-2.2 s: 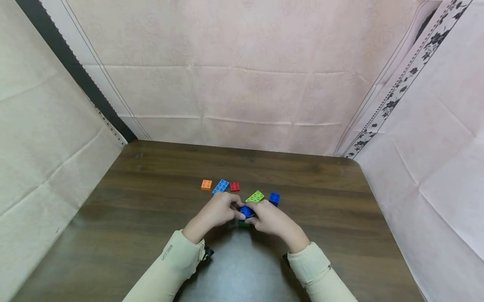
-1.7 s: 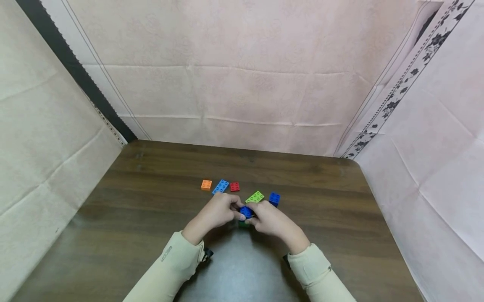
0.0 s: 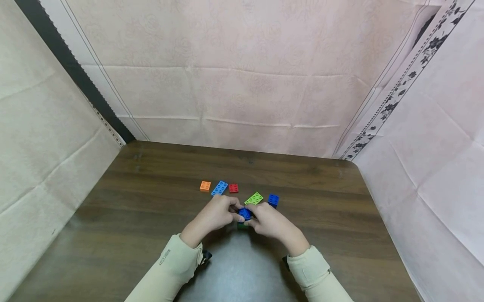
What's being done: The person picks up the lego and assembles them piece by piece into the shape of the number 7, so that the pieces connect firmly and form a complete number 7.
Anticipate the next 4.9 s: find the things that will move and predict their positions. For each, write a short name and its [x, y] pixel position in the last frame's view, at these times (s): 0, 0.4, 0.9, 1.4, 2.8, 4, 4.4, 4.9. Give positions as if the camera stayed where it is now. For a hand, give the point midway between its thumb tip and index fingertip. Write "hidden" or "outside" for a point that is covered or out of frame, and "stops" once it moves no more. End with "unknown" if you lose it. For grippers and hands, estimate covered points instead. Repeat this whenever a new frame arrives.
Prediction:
right hand: [242, 219] [242, 219] [241, 218] [242, 218] [256, 201] [269, 202] stops

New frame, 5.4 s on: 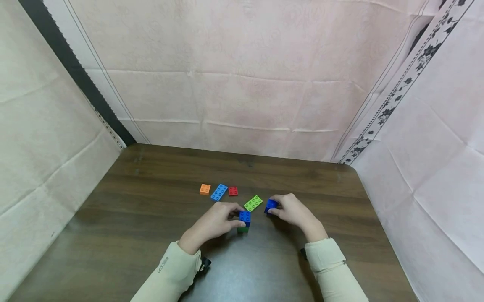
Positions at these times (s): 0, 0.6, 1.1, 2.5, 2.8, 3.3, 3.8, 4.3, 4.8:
right hand: [267, 206] [266, 207] [266, 206] [262, 205] [261, 204] stops

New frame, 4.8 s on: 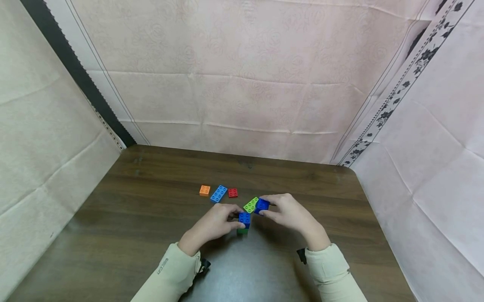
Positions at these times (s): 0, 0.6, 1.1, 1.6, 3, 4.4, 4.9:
dark blue square lego brick: [262, 206] [260, 206] [259, 207] [256, 208] [246, 213] stops
right hand: [258, 207] [256, 207] [255, 208] [252, 209] [242, 216] stops

